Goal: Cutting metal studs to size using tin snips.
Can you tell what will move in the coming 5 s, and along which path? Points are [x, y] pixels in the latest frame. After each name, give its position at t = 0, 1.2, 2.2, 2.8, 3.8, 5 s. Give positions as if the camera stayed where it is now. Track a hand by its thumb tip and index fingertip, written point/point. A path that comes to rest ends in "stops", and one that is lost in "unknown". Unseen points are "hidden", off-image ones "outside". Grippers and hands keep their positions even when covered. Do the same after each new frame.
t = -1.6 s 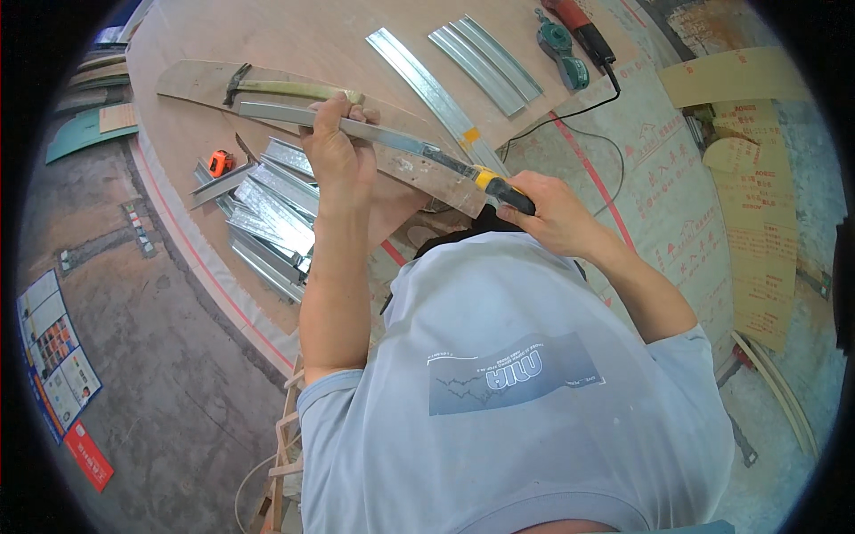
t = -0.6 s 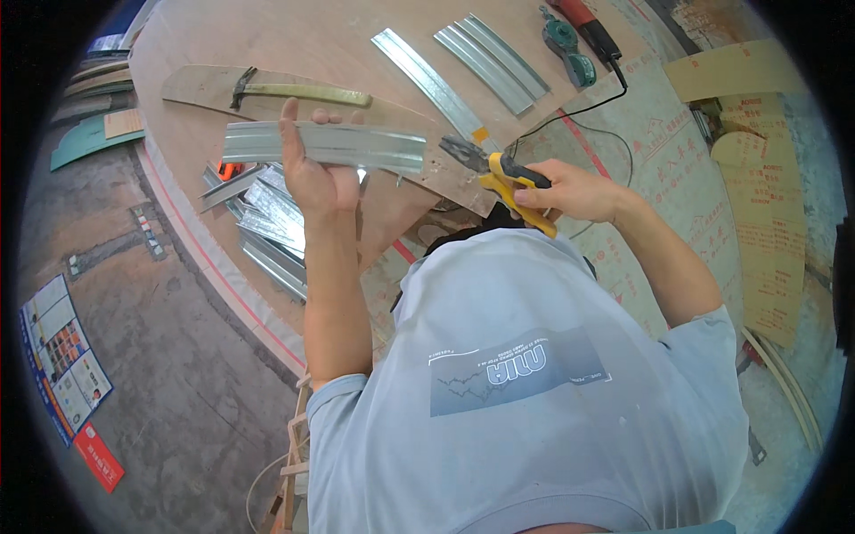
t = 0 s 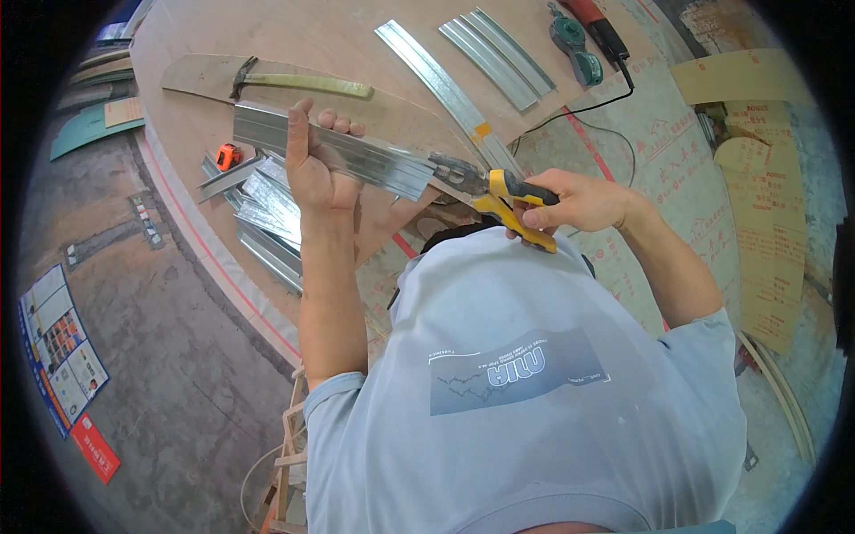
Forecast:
yellow and black pliers: [493, 194] [504, 117] [485, 125] [510, 171] [496, 179] [482, 178]
short metal stud piece: [334, 150] [267, 192] hidden hidden hidden hidden
short metal stud piece: [490, 63] [490, 63] [425, 112] [350, 126] [340, 132] [346, 140]
left hand: [287, 115]/[308, 104] [274, 166]/[246, 162] [431, 89]/[434, 90] [363, 126]/[373, 113] [325, 94]/[317, 107] [356, 120]/[310, 112]
right hand: [523, 225]/[525, 223] [520, 153]/[529, 143] [483, 174]/[488, 164] [533, 212]/[522, 204] [518, 219]/[523, 203] [513, 213]/[518, 204]

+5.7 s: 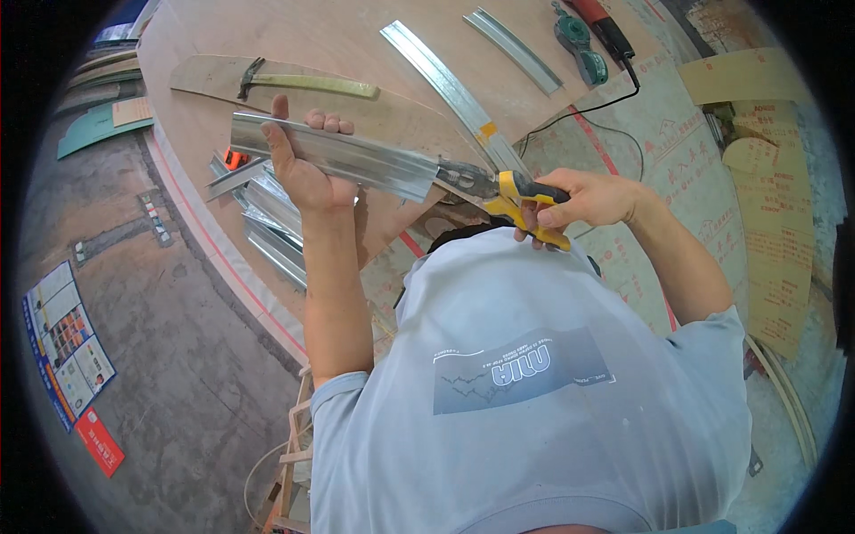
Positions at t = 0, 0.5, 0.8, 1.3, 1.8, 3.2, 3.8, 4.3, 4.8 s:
yellow and black pliers: [501, 194] [496, 199] [497, 203] [497, 209] [514, 126] [576, 114] [537, 174] [540, 179] [528, 169]
short metal stud piece: [334, 154] [340, 157] [340, 157] [346, 139] [274, 189] hidden hidden hidden hidden
short metal stud piece: [516, 49] [516, 49] [516, 49] [516, 49] [516, 49] [436, 116] [383, 123] [372, 127] [375, 112]
left hand: [263, 130]/[284, 101] [264, 135]/[294, 105] [262, 133]/[293, 103] [311, 90]/[345, 76] [284, 156]/[269, 148] [428, 144]/[416, 129] [366, 124]/[379, 106] [361, 124]/[372, 115] [343, 115]/[344, 91]
right hand: [534, 223]/[533, 225] [524, 235]/[520, 232] [526, 237]/[518, 236] [514, 231]/[527, 240] [535, 172]/[547, 172] [583, 141]/[580, 145] [567, 216]/[558, 207] [567, 220]/[563, 209] [552, 214]/[555, 194]

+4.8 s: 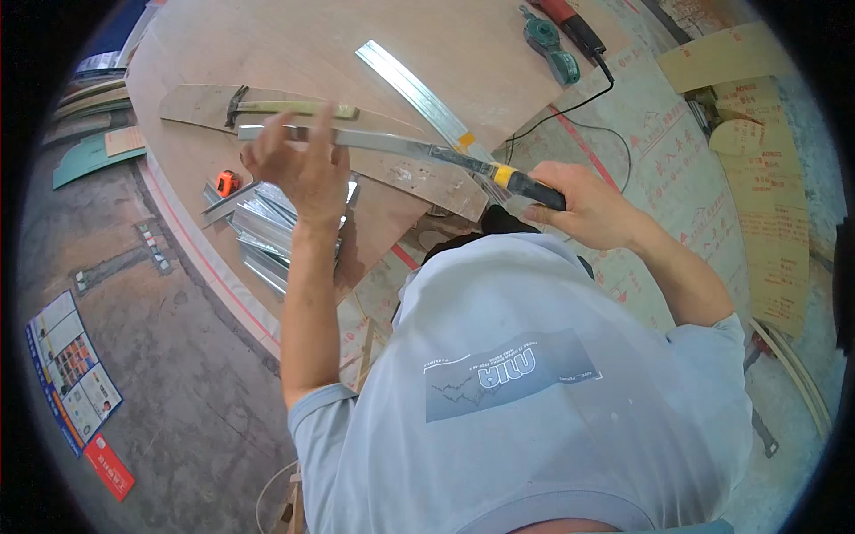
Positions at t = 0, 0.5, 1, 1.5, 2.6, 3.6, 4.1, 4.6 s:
yellow and black pliers: [501, 175] [486, 186] [484, 189] [477, 157] [475, 206] [498, 199] [419, 216] [430, 217]
short metal stud piece: [342, 138] [332, 156] [332, 162] [376, 156] [326, 180] [336, 165] [331, 162] [328, 172]
left hand: [320, 141]/[317, 119] [321, 115]/[311, 130] [328, 119]/[315, 137] [422, 123]/[371, 128] [276, 150]/[295, 137] [356, 115]/[362, 103] [354, 112]/[346, 116] [344, 117]/[333, 125]
right hand: [529, 216]/[530, 196] [516, 217]/[514, 197] [512, 218]/[512, 201] [507, 183]/[514, 174] [509, 229]/[507, 234] [540, 239]/[535, 231] [484, 191]/[458, 183] [483, 193]/[473, 188]

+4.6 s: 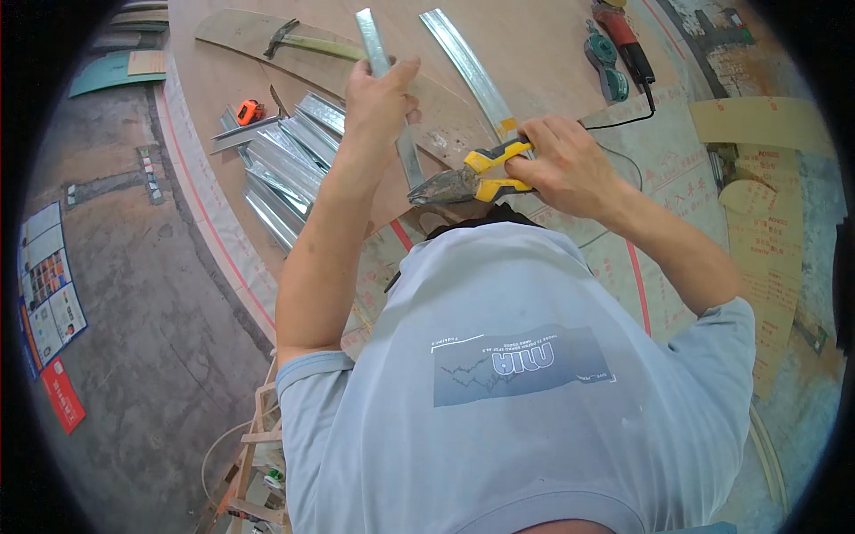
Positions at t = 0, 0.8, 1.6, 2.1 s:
yellow and black pliers: [481, 175] [498, 175] [547, 68] [528, 69]
short metal stud piece: [393, 101] [368, 139] [278, 218] [277, 226]
left hand: [412, 61]/[397, 67] [327, 84]/[383, 59] [253, 194]/[264, 189] [271, 202]/[270, 217]
right hand: [525, 173]/[516, 165] [531, 167]/[515, 160] [549, 99]/[555, 85] [416, 110]/[419, 101]

